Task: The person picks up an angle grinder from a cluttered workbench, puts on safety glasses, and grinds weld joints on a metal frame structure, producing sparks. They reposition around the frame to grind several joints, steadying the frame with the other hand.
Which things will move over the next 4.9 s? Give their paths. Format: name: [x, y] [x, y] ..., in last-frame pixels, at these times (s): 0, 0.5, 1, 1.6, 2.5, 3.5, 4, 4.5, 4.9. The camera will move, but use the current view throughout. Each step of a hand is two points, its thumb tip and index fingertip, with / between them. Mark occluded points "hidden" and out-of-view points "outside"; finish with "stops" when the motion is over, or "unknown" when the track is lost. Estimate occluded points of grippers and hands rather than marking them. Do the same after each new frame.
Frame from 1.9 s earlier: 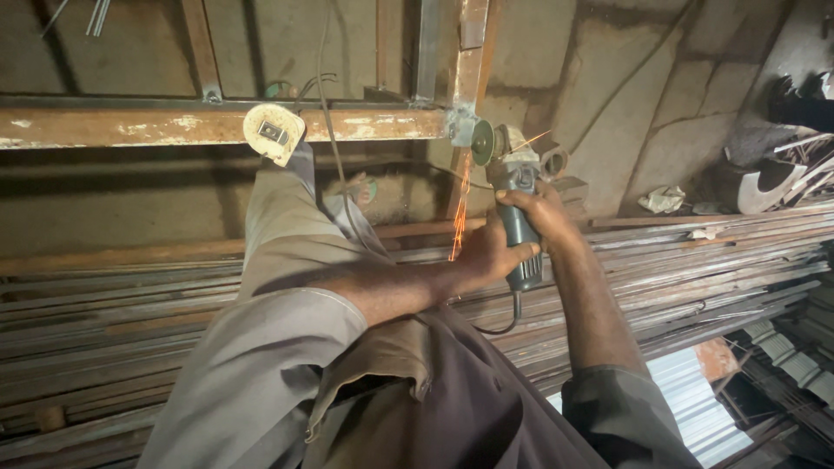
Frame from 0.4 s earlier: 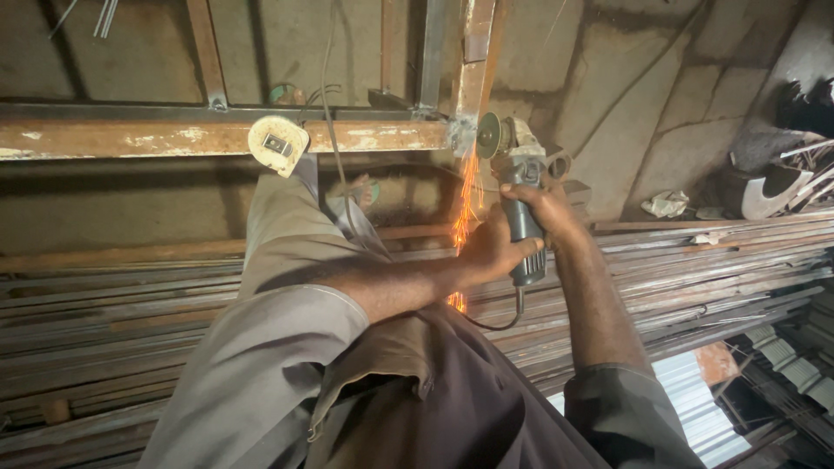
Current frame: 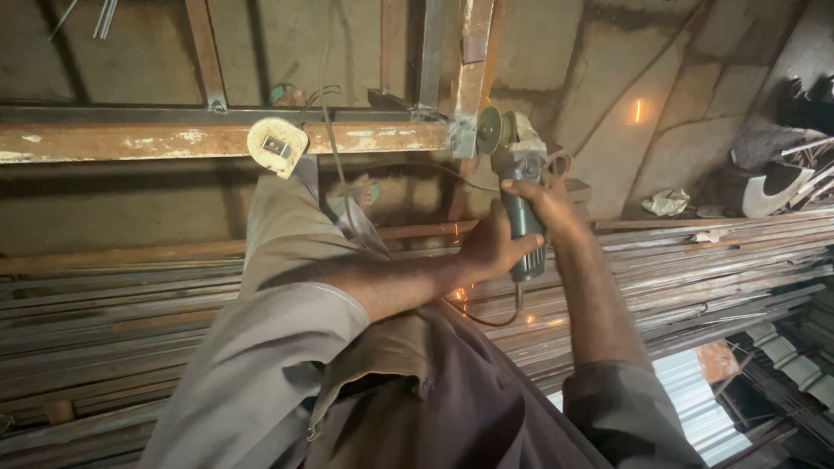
angle grinder: [521, 188] [520, 222] [515, 220] [519, 214] [522, 203] [527, 182] [520, 215] stops
left hand: [538, 244]/[515, 213] [537, 278]/[508, 244] [534, 275]/[505, 242] [536, 266]/[504, 226] [541, 257]/[518, 224] [545, 238]/[516, 205] [540, 272]/[508, 238] [539, 266]/[517, 239] [541, 263]/[512, 223]
right hand: [509, 186]/[512, 175] [509, 221]/[510, 216] [505, 221]/[505, 215] [505, 212]/[507, 207] [508, 201]/[508, 191] [511, 180]/[515, 168] [508, 217]/[507, 210] [508, 212]/[510, 201] [508, 209]/[508, 201]

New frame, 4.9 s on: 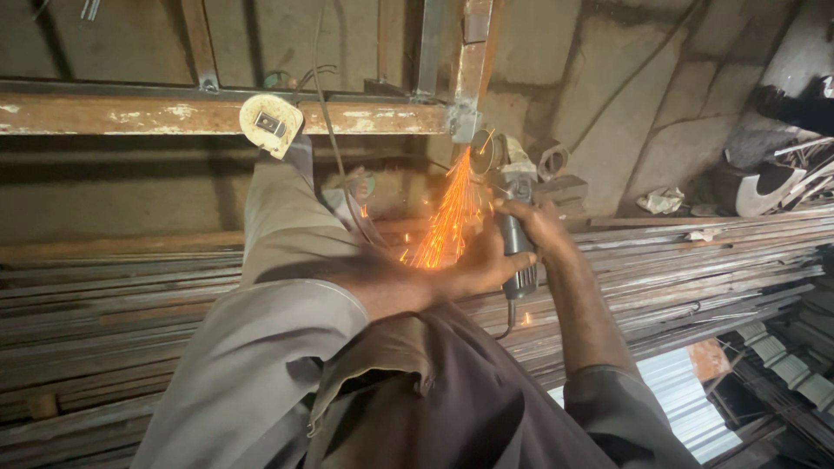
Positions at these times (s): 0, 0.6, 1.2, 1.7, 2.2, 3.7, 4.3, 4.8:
angle grinder: [513, 205] [517, 203] [512, 205] [517, 199] [521, 206] [521, 193] stops
left hand: [533, 259]/[505, 219] [535, 256]/[510, 225] [532, 258]/[505, 219] [535, 253]/[514, 222] [541, 262]/[516, 224] [542, 248]/[515, 217] [544, 244]/[523, 216] [547, 251]/[520, 216]
right hand: [502, 203]/[501, 196] [503, 201]/[502, 197] [500, 204]/[502, 198] [502, 197]/[503, 192] [507, 206]/[508, 197] [507, 189]/[506, 184] [507, 186]/[509, 182] [511, 198]/[517, 185]

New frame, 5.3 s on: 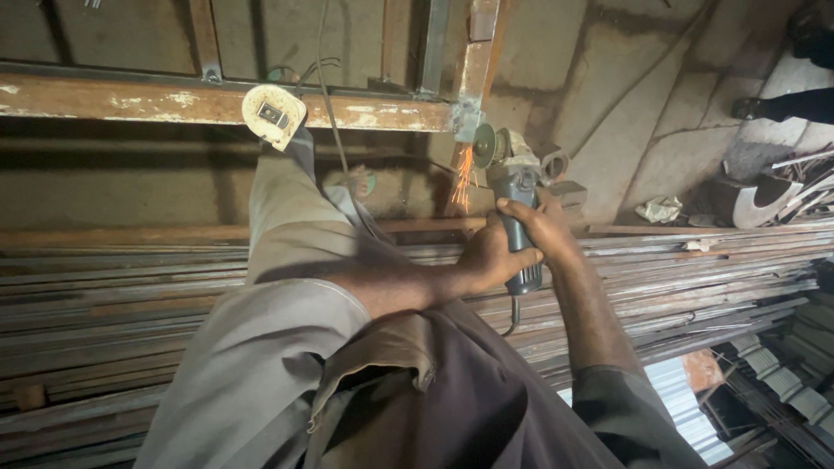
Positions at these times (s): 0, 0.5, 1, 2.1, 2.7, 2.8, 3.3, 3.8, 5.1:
angle grinder: [517, 201] [523, 189] [527, 184] [529, 180] [531, 177] [531, 179] [530, 174] [531, 171] [518, 202]
left hand: [539, 257]/[510, 223] [544, 245]/[518, 208] [551, 239]/[534, 208] [554, 238]/[539, 211] [555, 232]/[531, 196] [554, 234]/[530, 199] [555, 228]/[531, 191] [554, 227]/[530, 193] [541, 258]/[522, 242]
right hand: [504, 203]/[509, 193] [510, 190]/[515, 178] [512, 185]/[515, 180] [515, 182]/[514, 179] [515, 178]/[518, 172] [515, 179]/[518, 174] [517, 174]/[518, 170] [515, 170]/[522, 156] [505, 204]/[509, 199]

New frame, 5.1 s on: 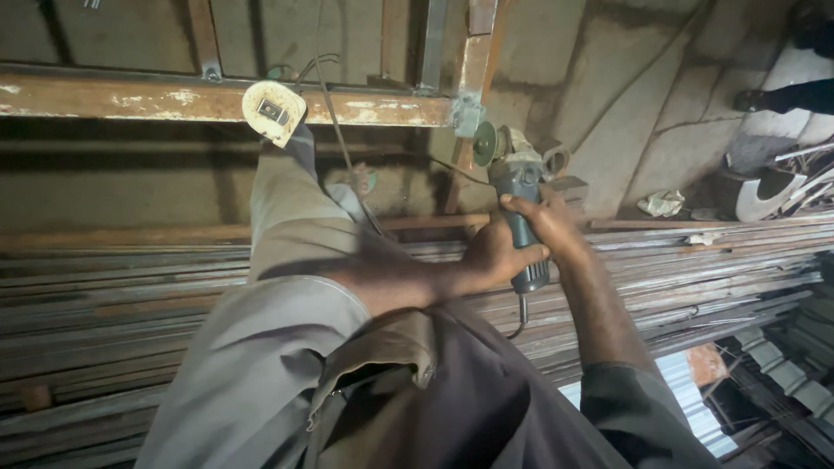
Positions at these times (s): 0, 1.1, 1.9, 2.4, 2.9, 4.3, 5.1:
angle grinder: [521, 198] [528, 185] [530, 178] [532, 172] [534, 169] [509, 204] [517, 188]
left hand: [545, 254]/[525, 238] [550, 239]/[530, 214] [554, 232]/[528, 190] [555, 227]/[530, 191] [558, 224]/[539, 195] [530, 262]/[513, 223] [538, 243]/[519, 211]
right hand: [507, 200]/[512, 195] [513, 184]/[513, 176] [514, 178]/[515, 173] [517, 172]/[519, 163] [520, 171]/[522, 157] [498, 207]/[501, 200] [503, 188]/[503, 180]

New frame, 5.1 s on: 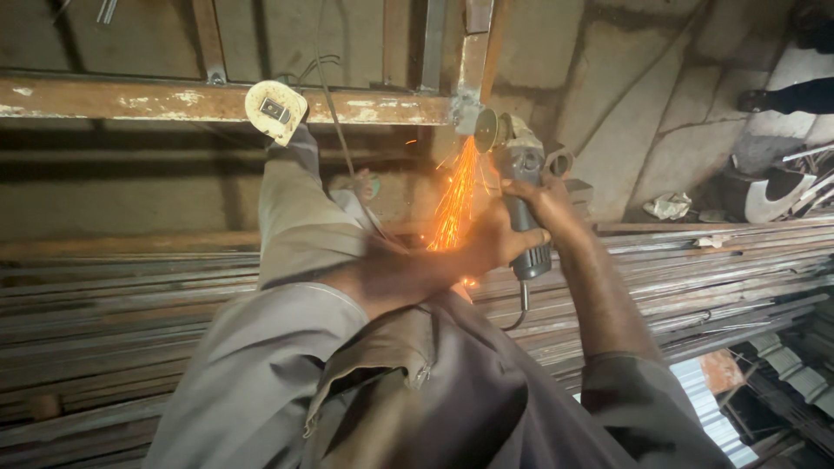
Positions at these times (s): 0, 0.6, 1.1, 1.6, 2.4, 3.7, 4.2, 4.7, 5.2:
angle grinder: [523, 184] [526, 172] [529, 165] [520, 182] [475, 212] [369, 159] [374, 160] [381, 164] [388, 165]
left hand: [545, 239]/[525, 208] [550, 225]/[519, 187] [554, 219]/[536, 191] [548, 234]/[528, 207] [443, 261]/[449, 219] [319, 189]/[351, 135] [324, 192]/[355, 134] [333, 194]/[363, 140] [339, 196]/[369, 141]
right hand: [508, 184]/[508, 177] [512, 172]/[511, 162] [511, 161]/[508, 135] [508, 181]/[506, 176] [470, 211]/[470, 200] [354, 160]/[362, 153] [361, 162]/[365, 154] [368, 165]/[372, 156] [376, 166]/[379, 156]

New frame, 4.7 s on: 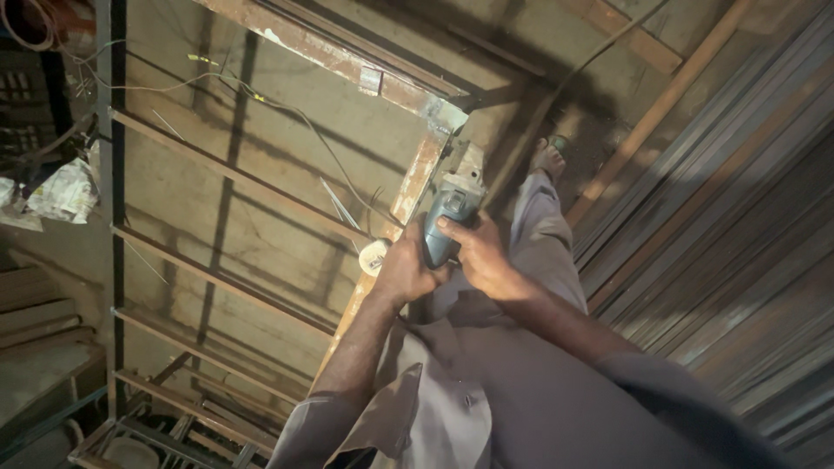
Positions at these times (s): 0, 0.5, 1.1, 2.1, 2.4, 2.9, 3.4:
angle grinder: [453, 206] [456, 201] [456, 205] [458, 201] [460, 196] [466, 187] [471, 181]
left hand: [445, 266]/[423, 212] [448, 264]/[425, 209] [447, 266]/[425, 210] [448, 263]/[429, 214] [449, 258]/[434, 205] [456, 249]/[441, 197] [460, 249]/[444, 195]
right hand: [441, 223]/[449, 204] [443, 219]/[450, 201] [442, 221]/[447, 204] [444, 217]/[449, 199] [445, 213]/[451, 195] [452, 204]/[457, 188] [457, 202]/[462, 185]

